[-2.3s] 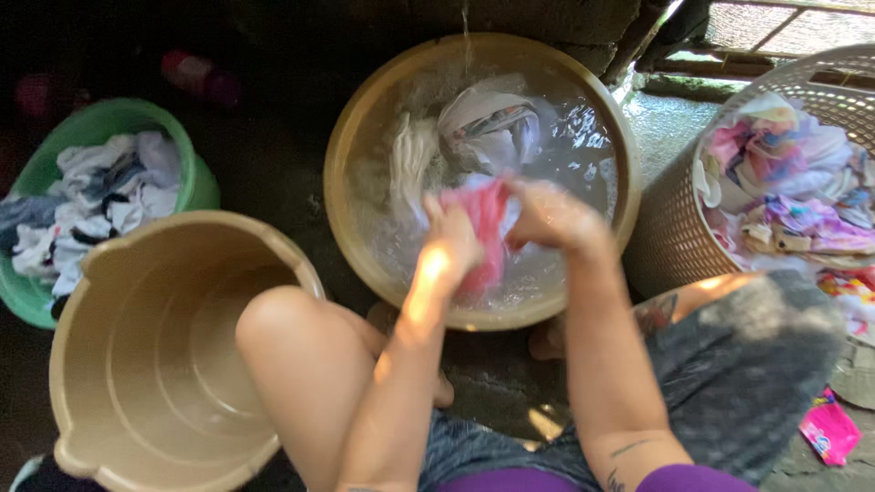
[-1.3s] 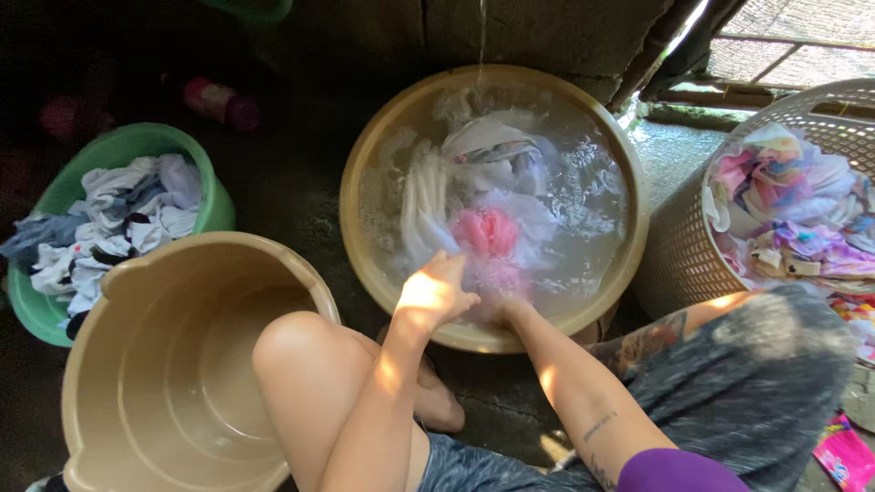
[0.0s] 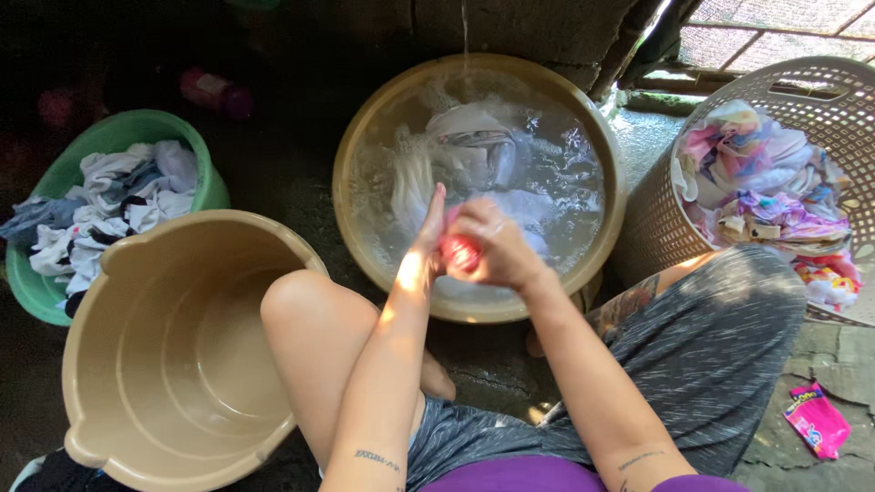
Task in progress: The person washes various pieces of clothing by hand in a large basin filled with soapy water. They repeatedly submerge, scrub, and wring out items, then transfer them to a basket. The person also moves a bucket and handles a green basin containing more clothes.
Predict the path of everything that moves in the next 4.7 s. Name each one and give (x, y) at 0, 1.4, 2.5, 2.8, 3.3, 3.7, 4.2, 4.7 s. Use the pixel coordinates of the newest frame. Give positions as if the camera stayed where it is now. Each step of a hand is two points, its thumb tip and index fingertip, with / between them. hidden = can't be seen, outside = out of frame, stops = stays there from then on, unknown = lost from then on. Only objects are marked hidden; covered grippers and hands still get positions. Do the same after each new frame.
pink garment: (461, 250) hidden (683, 203) stops
white garment with red and black print: (520, 216) (520, 216) (497, 242) (465, 230) (467, 197) (490, 222) (491, 216) (484, 211)
left hand: (443, 175)/(471, 199) (535, 320)/(539, 314) (468, 245)/(470, 251) (462, 216)/(475, 222) (480, 206)/(467, 186) (468, 198)/(477, 195) (471, 201)/(477, 214) (399, 168)/(389, 170)
right hand: (448, 264)/(449, 233) (464, 291)/(460, 293) (477, 290)/(477, 288) (462, 223)/(463, 209) (440, 216)/(454, 190) (513, 192)/(495, 199) (517, 198)/(498, 195) (566, 196)/(561, 187)

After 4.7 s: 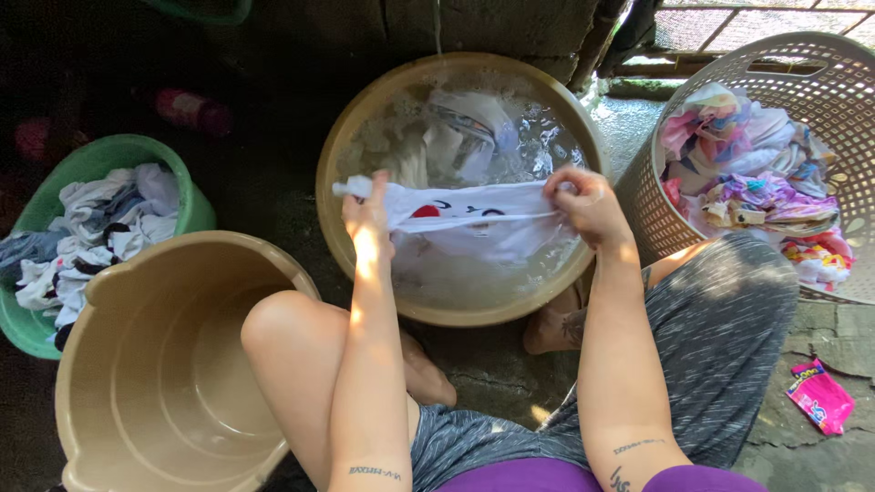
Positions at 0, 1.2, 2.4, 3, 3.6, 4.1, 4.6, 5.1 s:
white garment with red and black print: (468, 216) (444, 245) (465, 232) (465, 210) (485, 196) (473, 196) (484, 216) (467, 226)
left hand: (382, 177)/(373, 180) (455, 298)/(462, 269) (461, 258)/(450, 250) (471, 255)/(466, 221) (484, 207)/(482, 184) (399, 187)/(478, 214) (463, 191)/(461, 202) (441, 194)/(463, 197)
right hand: (552, 194)/(546, 185) (494, 254)/(494, 247) (473, 273)/(471, 262) (497, 187)/(463, 184) (459, 252)/(466, 220) (466, 224)/(483, 163) (497, 180)/(480, 185) (473, 219)/(471, 205)

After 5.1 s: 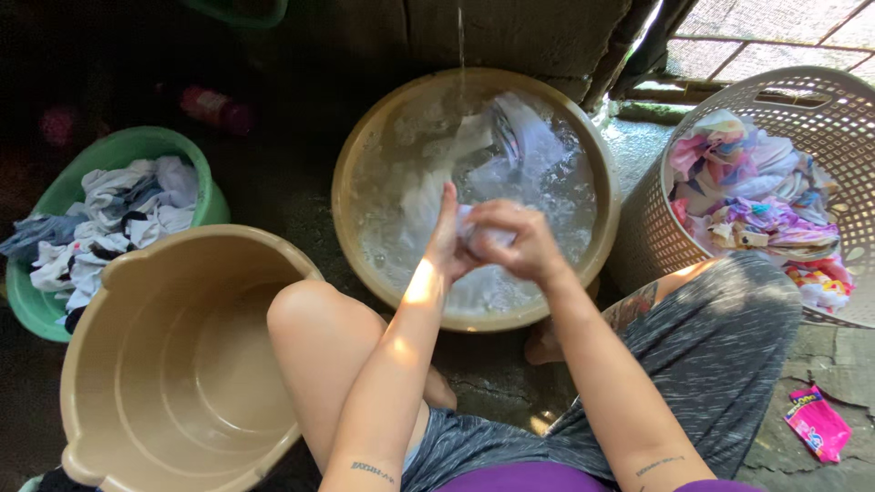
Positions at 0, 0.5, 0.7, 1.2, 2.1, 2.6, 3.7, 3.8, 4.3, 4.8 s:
white garment with red and black print: (481, 230) (524, 239) (516, 253) (605, 229) (806, 177) stops
plain off-white garment: (424, 205) (424, 205) (424, 205) (424, 205) (424, 205) (450, 238) (486, 228) (485, 232) (479, 204) (475, 220)
left hand: (461, 196)/(482, 200) (559, 223)/(542, 224) (600, 298)/(565, 294) (545, 345)/(541, 343) (461, 262)/(459, 259) (449, 234)/(443, 245) (464, 219)/(459, 220) (441, 213)/(434, 217) (406, 164)/(422, 175) (406, 160)/(399, 202)
right hand: (494, 221)/(493, 207) (506, 196)/(504, 208) (485, 229)/(501, 242) (459, 281)/(475, 294) (444, 268)/(432, 257) (457, 283)/(468, 280) (511, 190)/(518, 201) (529, 207)/(536, 215) (546, 207)/(549, 195) (542, 191)/(546, 204)

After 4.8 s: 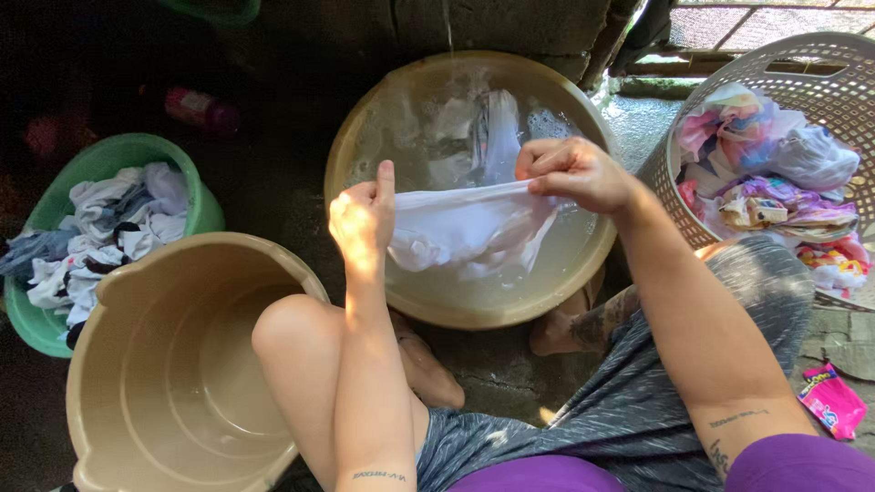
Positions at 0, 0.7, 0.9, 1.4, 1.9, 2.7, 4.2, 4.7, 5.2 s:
plain off-white garment: (465, 225) (464, 212) (465, 215) (476, 216) (469, 241) (500, 236) (494, 273) (472, 264) (471, 227)
left hand: (391, 165)/(387, 208) (365, 202)/(452, 162) (352, 204)/(448, 161) (452, 223)/(435, 177) (410, 191)/(460, 178) (470, 237)/(477, 223) (466, 263)/(478, 263) (405, 264)/(398, 259) (411, 223)/(414, 222)
right hand: (533, 190)/(537, 202) (505, 208)/(494, 193) (498, 204)/(494, 192) (501, 165)/(478, 173) (535, 178)/(537, 143) (551, 212)/(558, 200) (531, 268)/(533, 263) (545, 240)/(549, 217) (512, 195)/(512, 173)

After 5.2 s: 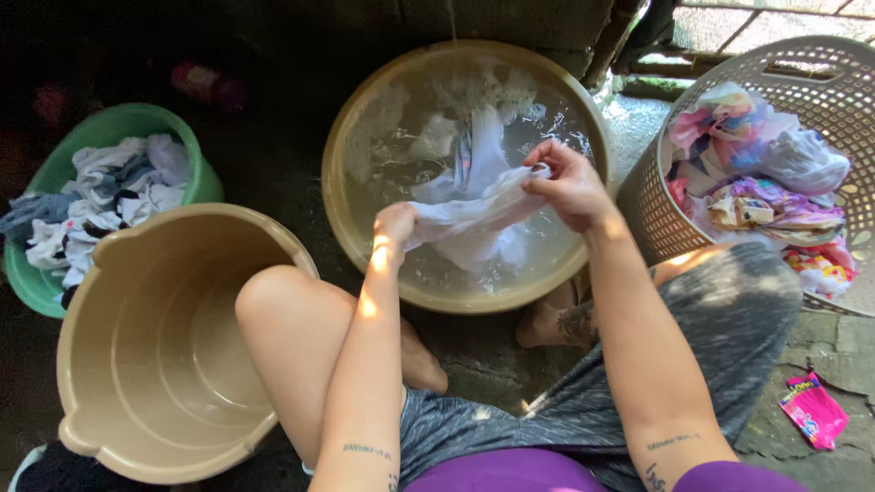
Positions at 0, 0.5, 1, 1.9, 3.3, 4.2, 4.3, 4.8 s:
plain off-white garment: (476, 219) (515, 229) (473, 233) (506, 199) (471, 263) (496, 203) (517, 177) (502, 241)
left hand: (417, 211)/(420, 211) (438, 275)/(436, 273) (421, 209)/(423, 191) (428, 214)/(416, 198) (459, 277)/(441, 250) (446, 221)/(439, 162) (467, 153)/(462, 50) (457, 242)/(454, 232)
right hand: (518, 188)/(520, 166) (598, 195)/(622, 206) (545, 242)/(555, 234) (612, 170)/(607, 141) (471, 259)/(469, 239) (557, 162)/(556, 104) (583, 152)/(576, 15) (475, 253)/(470, 249)

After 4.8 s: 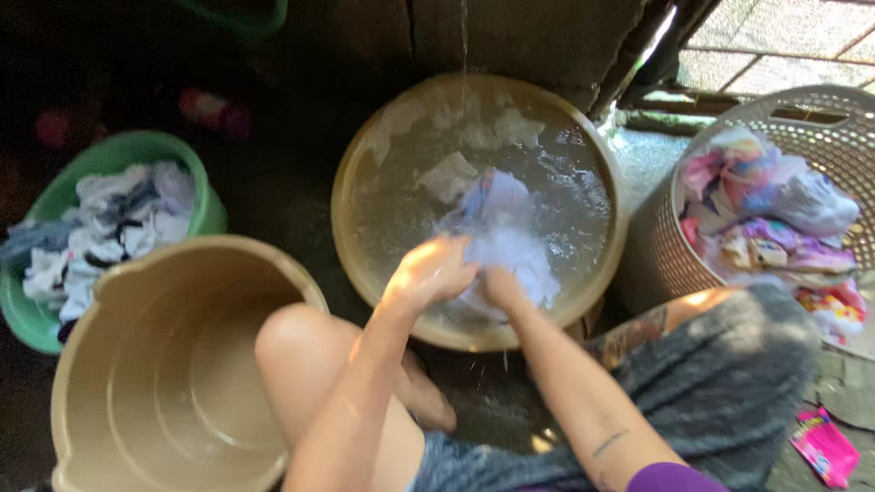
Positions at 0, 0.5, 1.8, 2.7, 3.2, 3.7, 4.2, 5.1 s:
plain off-white garment: (509, 267) (496, 282) (505, 227) (500, 248) (491, 241) (501, 246) (598, 258) (832, 286)
white garment with multicolored trim: (488, 202) (488, 202) (488, 202) (488, 202) (488, 202) (488, 202) (488, 202) (479, 250)
left hand: (468, 270)/(464, 260) (461, 318)/(453, 236) (454, 234)/(463, 226) (513, 260)/(502, 249) (466, 202)/(499, 219) (550, 300)/(561, 305) (529, 355)/(540, 352) (471, 292)/(466, 287)
right hand: (480, 276)/(474, 271) (487, 268)/(488, 254) (504, 283)/(512, 191) (514, 218)/(483, 230) (481, 256)/(483, 241) (479, 226)/(486, 243) (464, 325)/(467, 326) (469, 300)/(466, 282)

